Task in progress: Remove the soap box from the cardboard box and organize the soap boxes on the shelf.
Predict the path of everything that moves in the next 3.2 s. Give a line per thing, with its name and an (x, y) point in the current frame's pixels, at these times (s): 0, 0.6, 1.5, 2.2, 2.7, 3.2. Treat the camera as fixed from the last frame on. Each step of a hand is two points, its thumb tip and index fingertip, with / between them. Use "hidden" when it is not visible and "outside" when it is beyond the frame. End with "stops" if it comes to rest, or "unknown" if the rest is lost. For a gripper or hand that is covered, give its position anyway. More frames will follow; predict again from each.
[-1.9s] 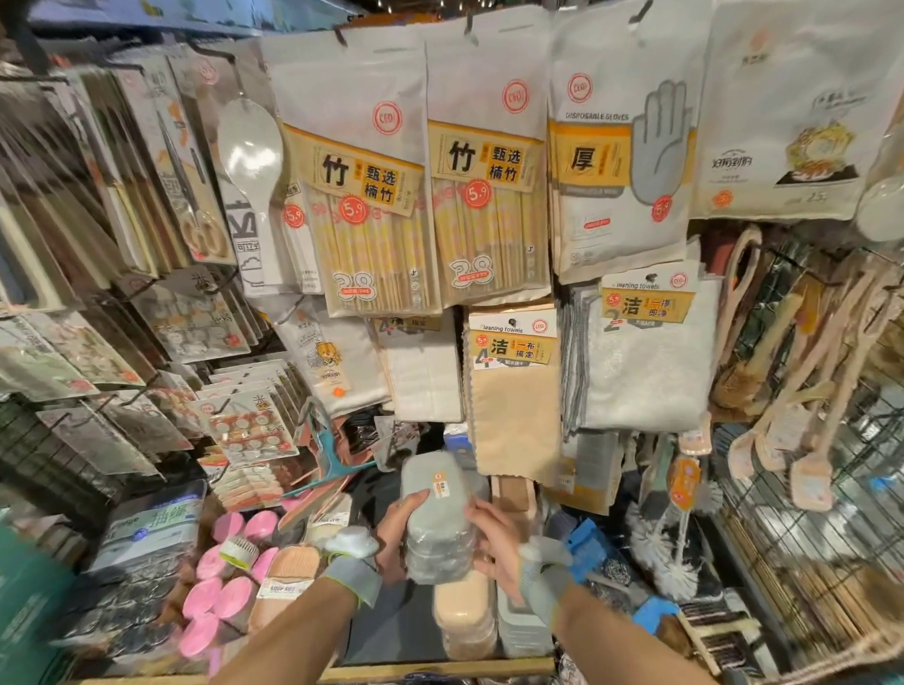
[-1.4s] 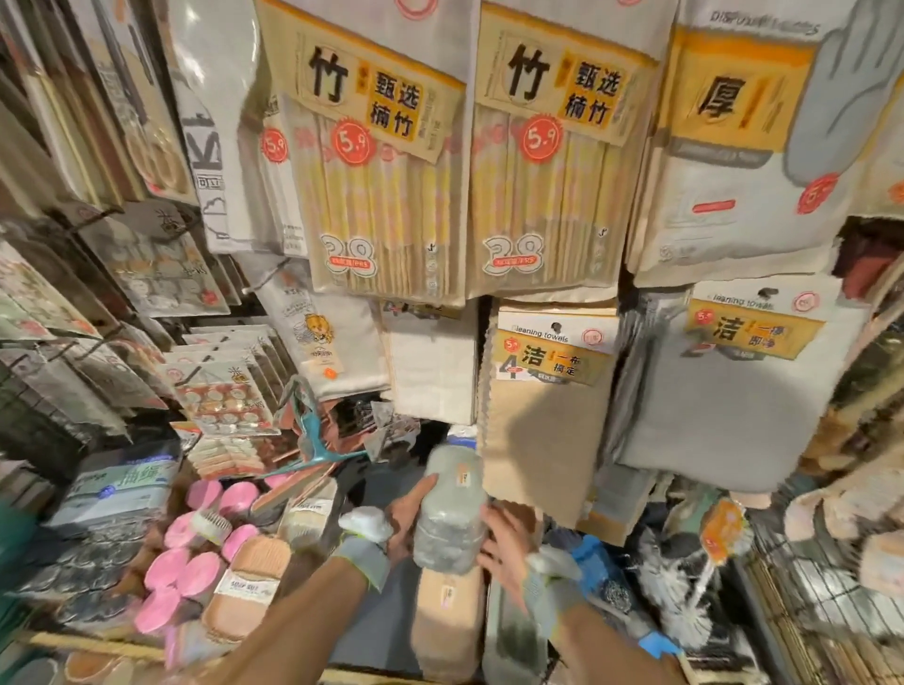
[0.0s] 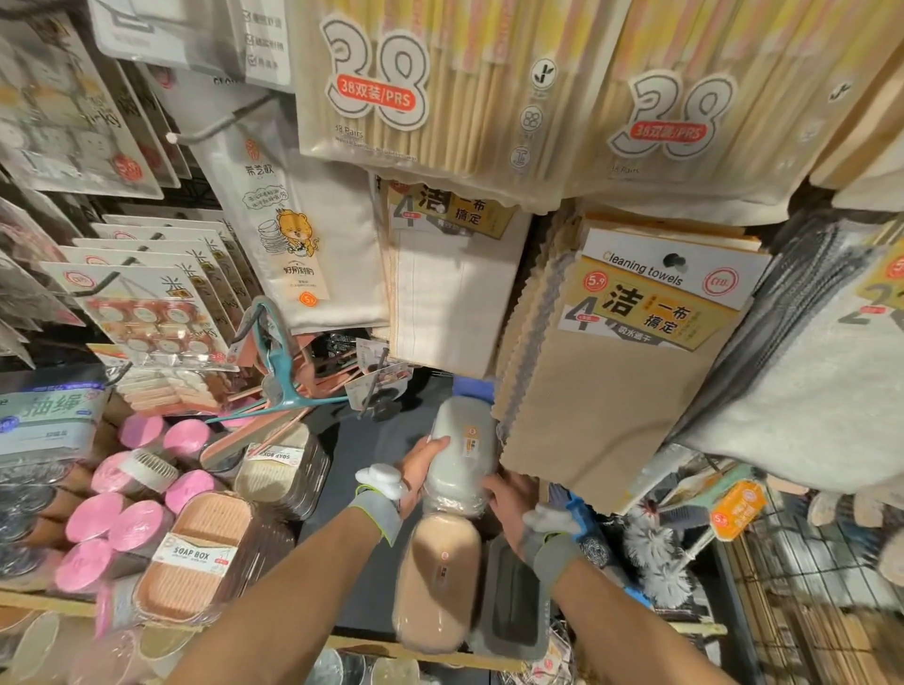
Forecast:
left hand: (452, 438)/(450, 438) (458, 444)/(451, 437) (392, 492)/(395, 495) (326, 622)/(336, 626) outside outside
right hand: (476, 484)/(479, 487) (481, 475)/(483, 485) (490, 516)/(488, 513) outside outside outside

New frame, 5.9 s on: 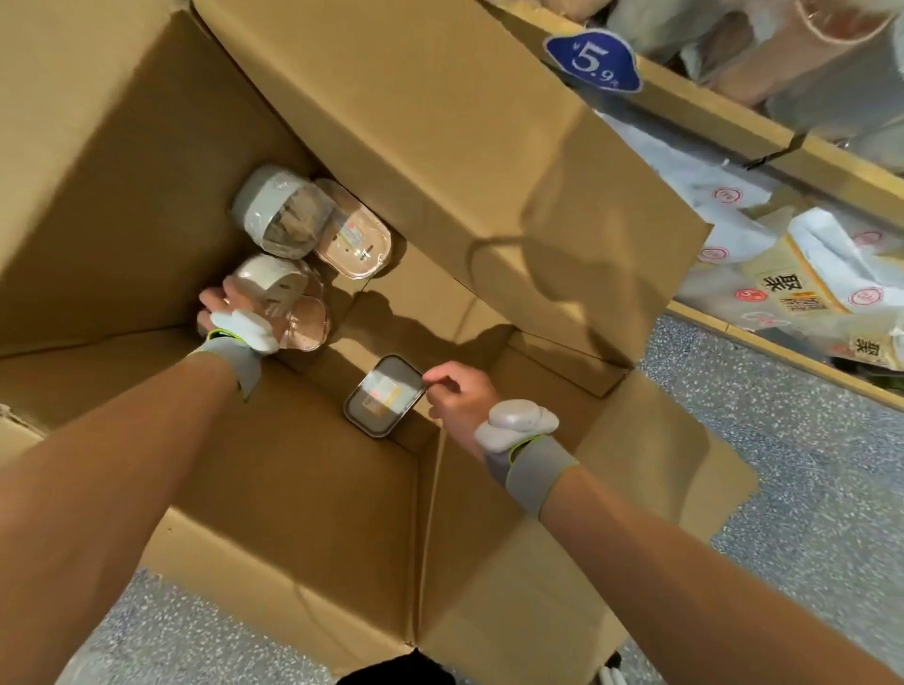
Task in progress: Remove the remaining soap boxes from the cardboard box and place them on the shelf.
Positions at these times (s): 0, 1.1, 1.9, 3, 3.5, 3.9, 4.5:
white soap box: (271, 285) (373, 380) (434, 411) (419, 365) (420, 369) (421, 375) (871, 522)
pink ribbed soap box: (299, 323) (299, 323) (299, 323) (281, 318) (281, 319) (327, 337) (436, 432)
left hand: (265, 288)/(231, 290) (344, 404)/(337, 349) (368, 436)/(396, 363) (308, 336)/(305, 345) (307, 346)/(307, 335) (319, 367)/(321, 359) (422, 504)/(419, 477)
right hand: (421, 385)/(410, 376) (437, 382)/(440, 372) (454, 382)/(455, 363) (425, 350)/(436, 308) (422, 356)/(436, 315) (426, 368)/(438, 309) outside

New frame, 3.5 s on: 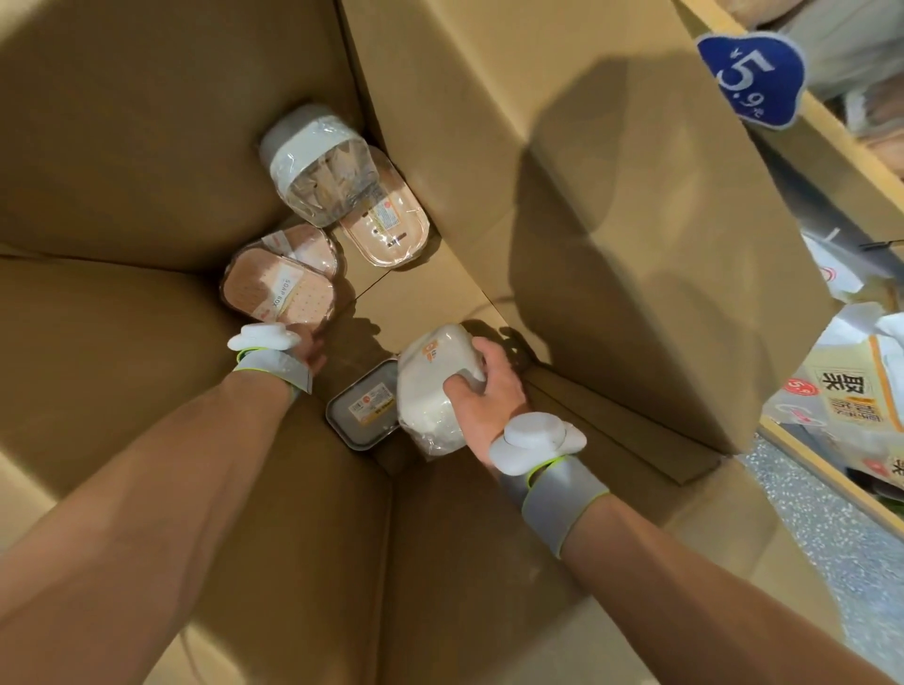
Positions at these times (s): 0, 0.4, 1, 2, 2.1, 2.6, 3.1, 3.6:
white soap box: (439, 388) (454, 401) hidden hidden hidden hidden hidden hidden
pink ribbed soap box: (278, 290) (329, 324) (478, 491) hidden hidden hidden hidden hidden
left hand: (300, 327)/(303, 316) (311, 356)/(315, 347) (439, 588)/(432, 540) unknown
right hand: (448, 373)/(470, 328) (466, 394)/(491, 323) unknown

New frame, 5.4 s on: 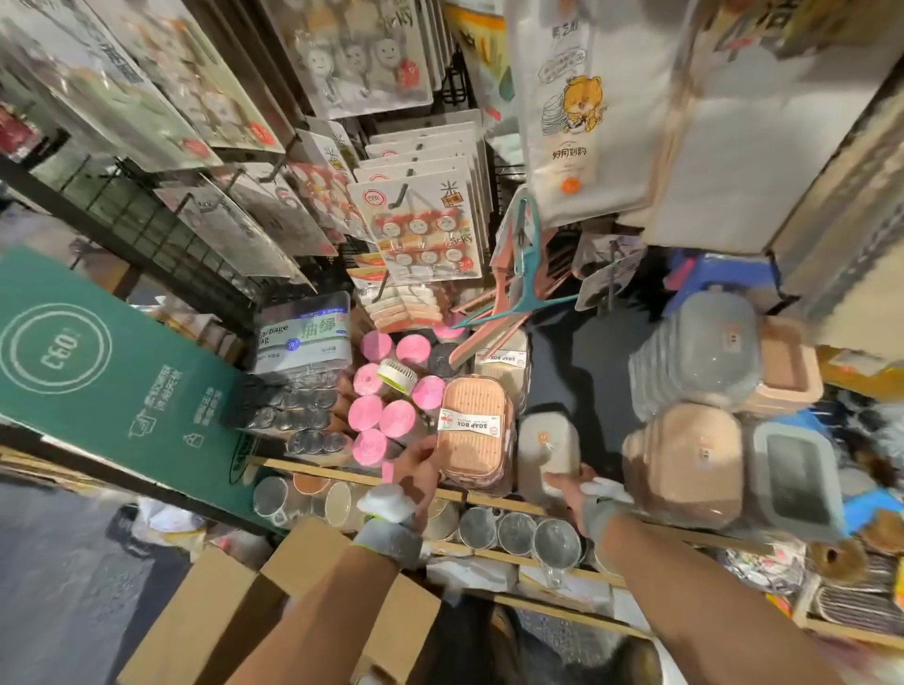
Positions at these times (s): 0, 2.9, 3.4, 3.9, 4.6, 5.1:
left hand: (452, 438)/(449, 440) (440, 457)/(448, 445) unknown
right hand: (534, 468)/(571, 470) (499, 466)/(495, 463) (530, 494)/(517, 490) (563, 650)/(565, 658) outside outside

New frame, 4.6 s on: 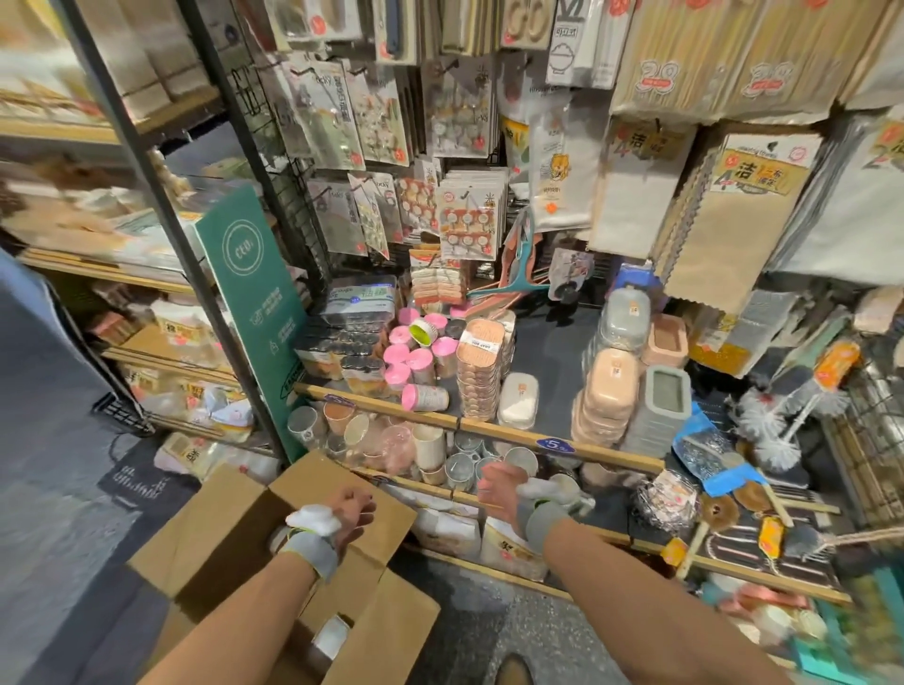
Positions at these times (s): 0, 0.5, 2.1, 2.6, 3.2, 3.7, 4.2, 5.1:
large grey soap box: hidden hidden (271, 529) (279, 538) (288, 548) (320, 585) (347, 597) (354, 601)
small grey soap box with label band: (332, 636) (332, 636) (332, 636) (332, 636) (332, 636) (332, 636) (323, 638) (349, 670)
left hand: (365, 492)/(372, 499) (258, 550)/(261, 561) (252, 574)/(253, 572) unknown
right hand: (482, 475)/(482, 472) (366, 532)/(363, 530) unknown

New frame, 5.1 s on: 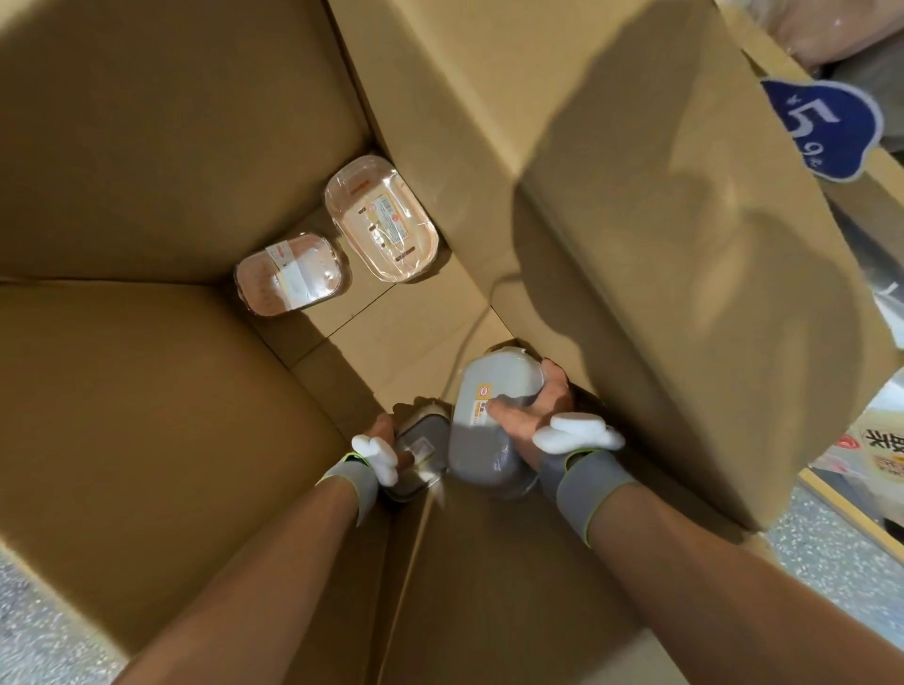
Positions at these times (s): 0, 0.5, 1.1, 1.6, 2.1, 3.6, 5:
large grey soap box: (496, 419) (495, 432) (606, 589) hidden hidden hidden hidden
small grey soap box with label band: (420, 453) (412, 455) (387, 479) hidden hidden hidden hidden
left hand: (406, 444)/(393, 422) (410, 438)/(394, 425) (378, 505)/(351, 442) unknown
right hand: (487, 399)/(538, 361) (495, 397)/(550, 360) (594, 511)/(653, 390) unknown

